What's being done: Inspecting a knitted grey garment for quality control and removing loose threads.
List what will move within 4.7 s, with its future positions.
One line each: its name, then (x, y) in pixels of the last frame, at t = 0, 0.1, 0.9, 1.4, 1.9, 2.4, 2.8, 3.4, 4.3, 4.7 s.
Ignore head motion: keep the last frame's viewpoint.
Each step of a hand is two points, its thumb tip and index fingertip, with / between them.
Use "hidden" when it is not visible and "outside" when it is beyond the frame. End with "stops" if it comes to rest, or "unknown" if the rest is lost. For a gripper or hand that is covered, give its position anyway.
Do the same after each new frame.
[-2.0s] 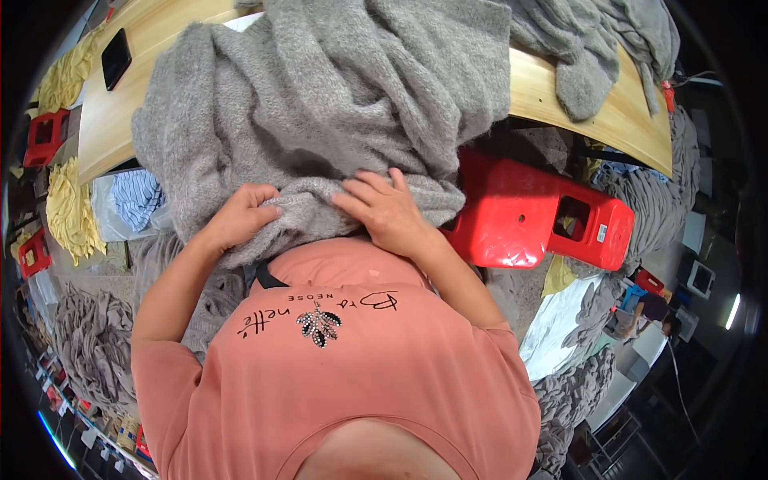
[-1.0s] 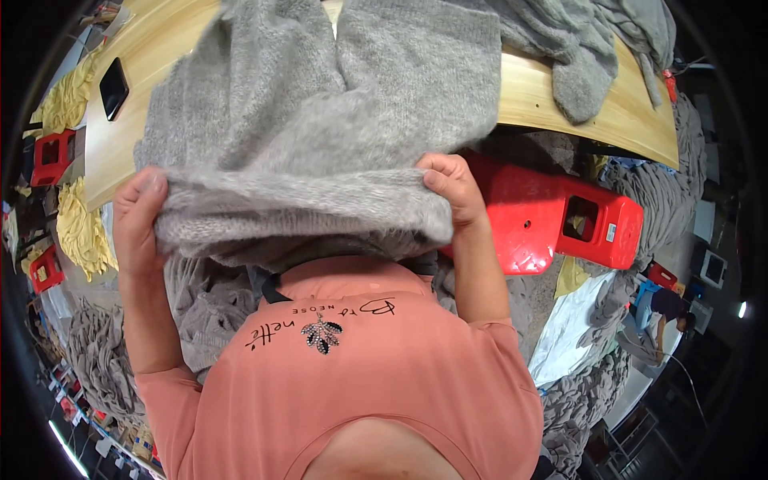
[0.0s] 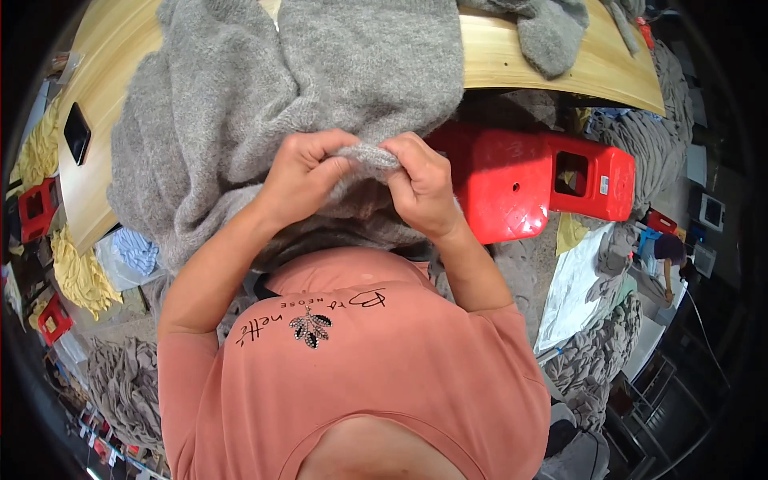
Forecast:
grey knitted cardigan: (288, 102) (289, 104) (292, 126) (288, 128) (266, 125) (263, 128) (266, 127) (262, 138) (315, 87) (291, 104)
left hand: (358, 166)/(366, 157) (358, 157)/(364, 148) (275, 12)/(272, 22) (269, 81)/(268, 76) (336, 153)/(341, 151) (312, 137)/(320, 128) (330, 145)/(333, 134) (342, 183)/(350, 179) (283, 181)/(297, 162) (322, 179)/(328, 168)
right hand: (389, 165)/(380, 151) (386, 162)/(376, 147) (328, 194)/(315, 174) (321, 211)/(319, 193) (354, 169)/(363, 150) (349, 184)/(352, 160) (347, 173)/(345, 152) (369, 200)/(354, 186) (331, 196)/(340, 194) (361, 197)/(360, 185)

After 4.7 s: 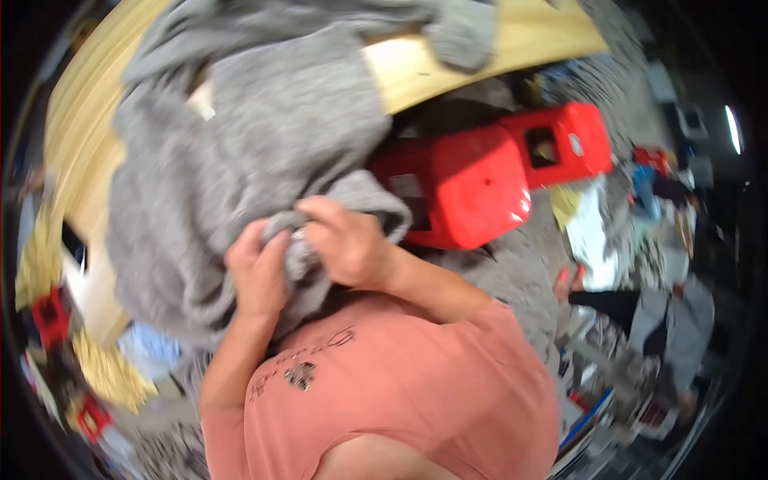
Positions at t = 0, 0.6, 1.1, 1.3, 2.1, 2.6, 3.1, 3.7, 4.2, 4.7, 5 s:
grey knitted cardigan: (234, 180) (228, 202) (223, 202) (226, 202) (221, 202) (219, 200) (221, 201) (222, 195) (222, 201) (227, 207) (215, 201)
left hand: (282, 235)/(285, 223) (298, 244)/(301, 241) (292, 254)/(295, 243) (285, 265)/(293, 245) (277, 275)/(277, 257) (262, 272)/(261, 253) (276, 271)/(278, 252) (259, 231)/(263, 231) (275, 237)/(273, 236) (279, 233)/(279, 234) (250, 196)/(253, 193)
right hand: (316, 240)/(310, 230) (322, 252)/(313, 247) (321, 240)/(310, 229) (321, 248)/(309, 240) (317, 252)/(295, 245) (296, 243)/(273, 237) (318, 262)/(296, 258) (322, 194)/(304, 170) (291, 221)/(284, 219) (291, 222)/(286, 214) (325, 270)/(336, 251)

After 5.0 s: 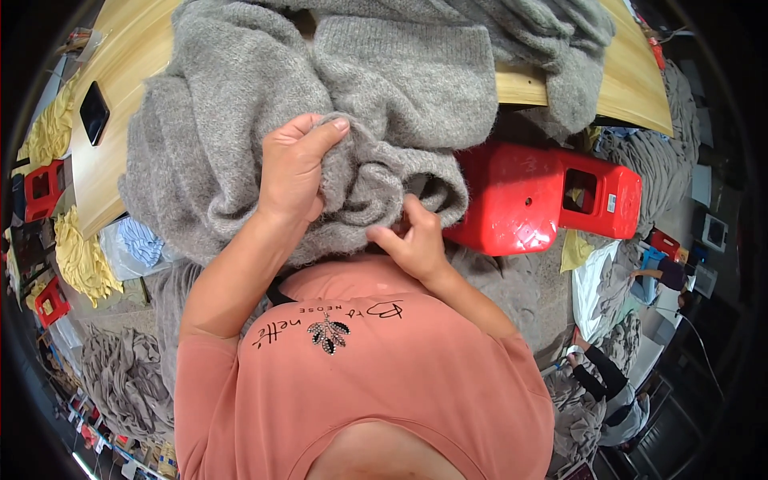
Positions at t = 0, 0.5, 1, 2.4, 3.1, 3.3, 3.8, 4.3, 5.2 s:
grey knitted cardigan: (300, 114) (295, 129) (288, 118) (294, 116) (298, 116) (300, 117) (299, 112) (301, 115) (297, 119)
left hand: (343, 124)/(347, 123) (277, 106)/(285, 107) (347, 172)/(352, 158) (346, 165)/(356, 166) (342, 175)/(352, 164) (342, 174)/(350, 163) (341, 175)/(349, 159) (342, 182)/(354, 165) (324, 149)/(326, 146)
right hand: (374, 230)/(391, 216) (423, 230)/(413, 207) (363, 238)/(346, 227) (372, 184)/(362, 178) (378, 180)/(367, 159) (386, 178)/(370, 162) (383, 176)/(373, 165) (387, 171)/(373, 152) (426, 133)/(417, 115)

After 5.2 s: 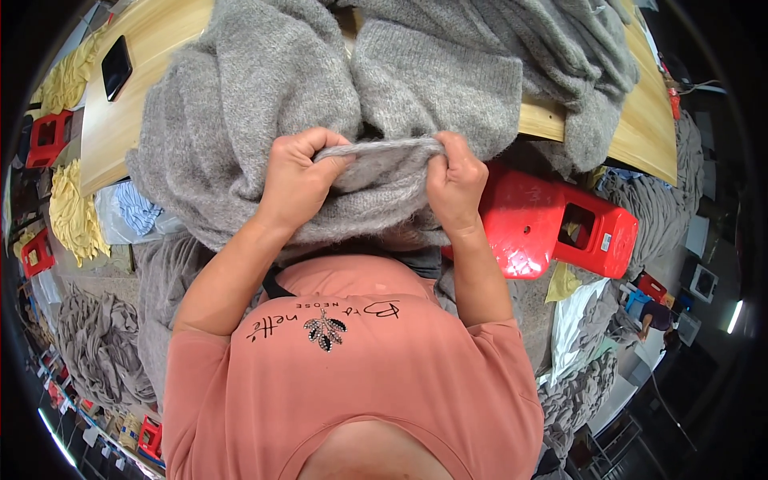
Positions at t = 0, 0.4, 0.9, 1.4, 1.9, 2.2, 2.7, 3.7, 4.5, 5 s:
grey knitted cardigan: (322, 118) (318, 120) (318, 117) (323, 122) (319, 132) (318, 122) stops
left hand: (344, 153)/(347, 151) (364, 170)/(367, 168) (347, 130)/(350, 133) (326, 109)/(331, 110) (287, 96)/(295, 94) (332, 125)/(335, 126) (382, 184)/(385, 190) (359, 193)/(369, 180) (350, 201)/(365, 193) (342, 180)/(350, 169)
right hand: (444, 153)/(439, 134) (405, 181)/(397, 152) (389, 208)/(411, 191) (413, 200)/(423, 192) (418, 225)/(413, 207) (433, 210)/(432, 197) (386, 239)/(370, 225) (388, 197)/(387, 178) (389, 214)/(387, 196) (394, 181)/(382, 161)

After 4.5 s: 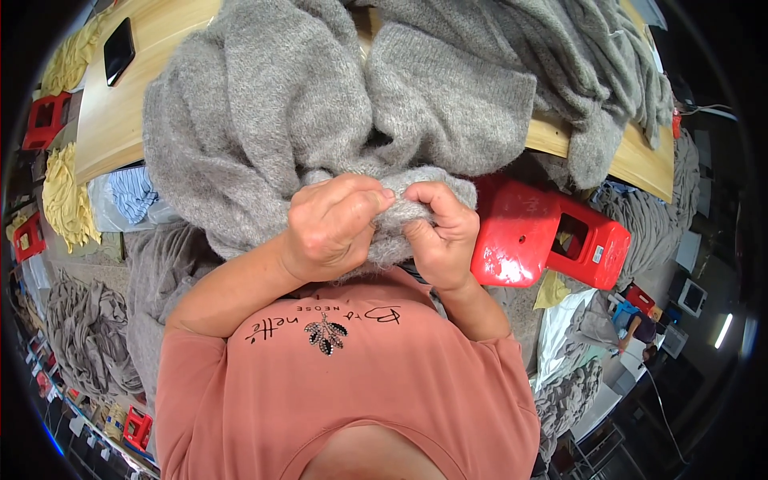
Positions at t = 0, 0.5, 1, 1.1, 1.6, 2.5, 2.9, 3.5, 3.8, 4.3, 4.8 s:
left hand: (365, 204)/(384, 197) (360, 182)/(371, 172) (357, 178)/(367, 170) (369, 185)/(373, 178) (376, 193)/(374, 190) (370, 161)/(370, 161) (347, 119)/(353, 118) (326, 115)/(333, 114) (399, 193)/(397, 197) (384, 203)/(385, 197) (355, 203)/(364, 193)
right hand: (402, 219)/(403, 201) (411, 187)/(402, 166) (428, 186)/(424, 165) (402, 184)/(401, 172) (390, 181)/(388, 185) (422, 217)/(439, 207) (415, 200)/(403, 183) (448, 233)/(455, 209) (398, 252)/(395, 244) (404, 209)/(398, 201) (398, 210)/(384, 191)

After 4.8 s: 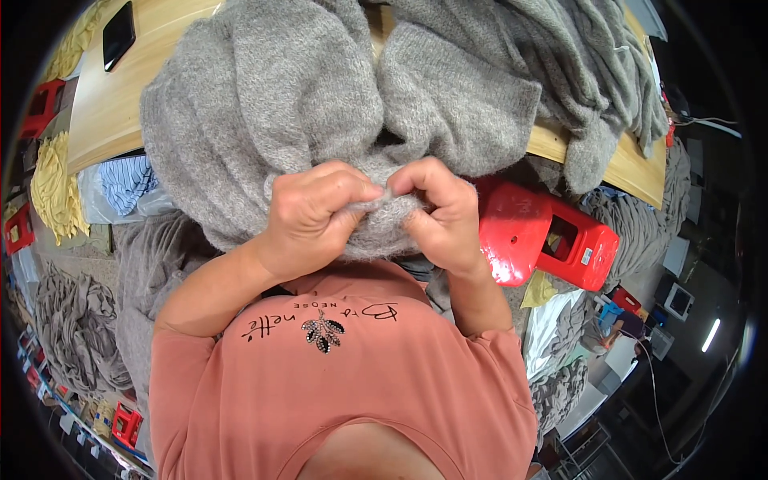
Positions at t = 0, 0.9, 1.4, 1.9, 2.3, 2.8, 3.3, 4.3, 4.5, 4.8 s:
grey knitted cardigan: (334, 120) (351, 124) (263, 164) (98, 347) outside outside hidden hidden hidden hidden
grey knitted cardigan: hidden hidden hidden (130, 267) (130, 267) (130, 267) (130, 267) (472, 120) (488, 99) (434, 92)
left hand: (364, 202)/(375, 192) (277, 194)/(287, 187) (357, 230)/(360, 198) unknown
right hand: (405, 209)/(394, 191) (373, 243)/(376, 215) (386, 249)/(380, 242) (303, 221)/(301, 218) (285, 199)/(287, 195) (314, 186)/(314, 182) (344, 230)/(345, 229) (513, 177)/(493, 133) (426, 209)/(420, 185) (346, 301)/(331, 280)

